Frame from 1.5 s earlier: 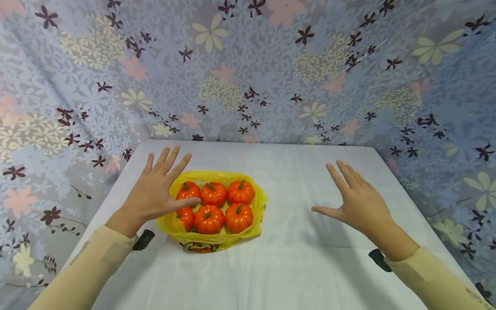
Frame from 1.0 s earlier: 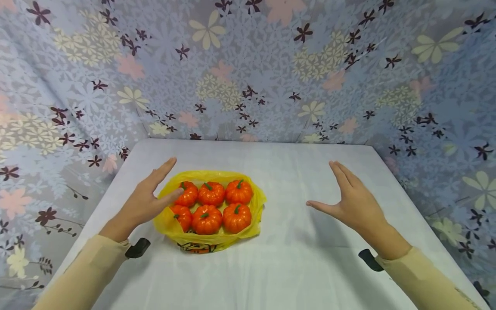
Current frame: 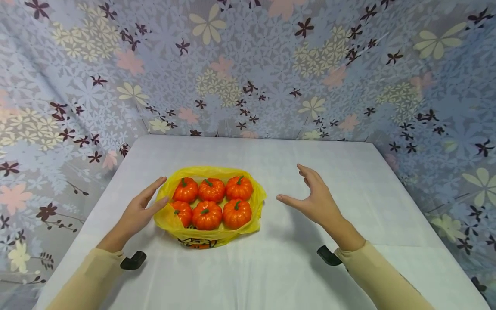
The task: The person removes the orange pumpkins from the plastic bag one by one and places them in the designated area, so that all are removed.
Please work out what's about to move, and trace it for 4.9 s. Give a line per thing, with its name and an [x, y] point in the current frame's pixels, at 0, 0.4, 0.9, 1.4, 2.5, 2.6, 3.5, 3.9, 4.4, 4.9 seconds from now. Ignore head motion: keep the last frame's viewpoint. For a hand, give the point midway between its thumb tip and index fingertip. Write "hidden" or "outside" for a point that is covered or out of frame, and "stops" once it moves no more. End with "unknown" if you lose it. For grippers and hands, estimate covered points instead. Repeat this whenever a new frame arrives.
small orange pumpkin: [237, 214] [237, 214] [237, 214] [237, 214] [237, 214] [237, 214] [236, 213] [236, 212] [237, 203] [256, 191]
right hand: [293, 181] [281, 186] [263, 194] [252, 200] [242, 210] [242, 210] [240, 212] [240, 210] [243, 202] [261, 190]

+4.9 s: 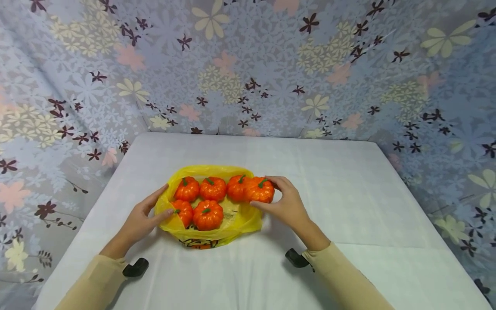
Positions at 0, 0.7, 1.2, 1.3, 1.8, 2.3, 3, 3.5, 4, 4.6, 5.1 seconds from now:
small orange pumpkin: [259, 191] [290, 187] [310, 187] [315, 188] [336, 188] [354, 192] [337, 191] stops
right hand: [264, 190] [295, 186] [315, 186] [320, 186] [342, 186] [359, 189] [344, 189] [342, 190] [346, 186] [343, 173] unknown

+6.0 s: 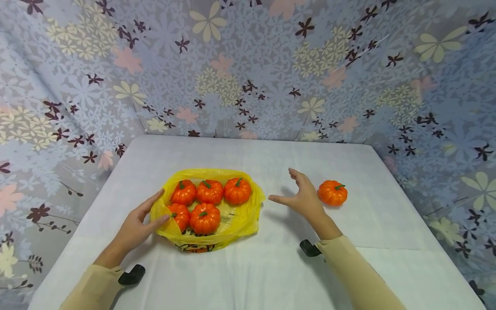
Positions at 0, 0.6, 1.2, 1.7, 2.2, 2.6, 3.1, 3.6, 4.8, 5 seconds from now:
small orange pumpkin: [237, 191] [237, 191] [237, 191] [237, 191] [237, 191] [237, 192] [237, 191] [240, 184] [280, 178] [285, 179]
right hand: [285, 182] [262, 185] [249, 187] [245, 189] [244, 190] [244, 190] [244, 191] [247, 184] [286, 178] [292, 180]

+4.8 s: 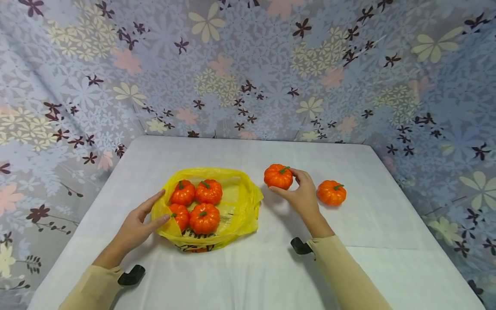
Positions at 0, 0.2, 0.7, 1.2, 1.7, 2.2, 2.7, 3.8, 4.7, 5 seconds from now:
small orange pumpkin: [278, 177] [283, 179] [296, 183] [299, 187] stops
right hand: [285, 177] [290, 180] [303, 184] [306, 188] [305, 189] [304, 190] [303, 180] [270, 181] [243, 193] [235, 198]

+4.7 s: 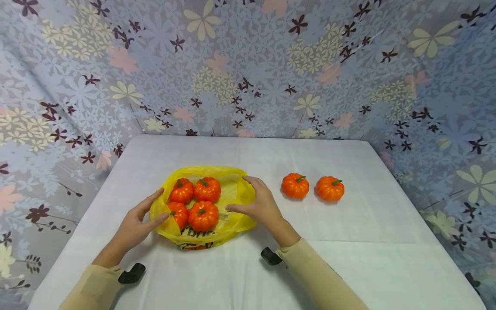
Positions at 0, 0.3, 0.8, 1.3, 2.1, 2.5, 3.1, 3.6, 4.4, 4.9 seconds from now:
small orange pumpkin: [203, 216] [203, 216] [203, 216] [203, 216] [203, 216] [204, 216] [202, 217] [208, 204] [242, 194] [266, 198]
right hand: [241, 191] [234, 195] [222, 202] [214, 208] [209, 214] [209, 215] [208, 216] [214, 204] [248, 192] [272, 196]

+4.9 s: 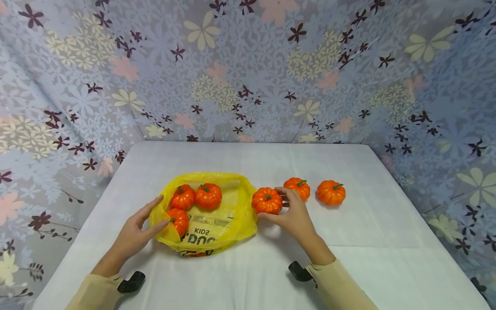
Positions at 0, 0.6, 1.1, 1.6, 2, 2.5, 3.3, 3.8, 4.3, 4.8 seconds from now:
small orange pumpkin: [267, 202] [294, 207] [320, 214] [339, 219] [349, 222] stops
right hand: [273, 201] [301, 206] [327, 211] [346, 216] [356, 220] [355, 221] [360, 213] [357, 201] [336, 195] [315, 195]

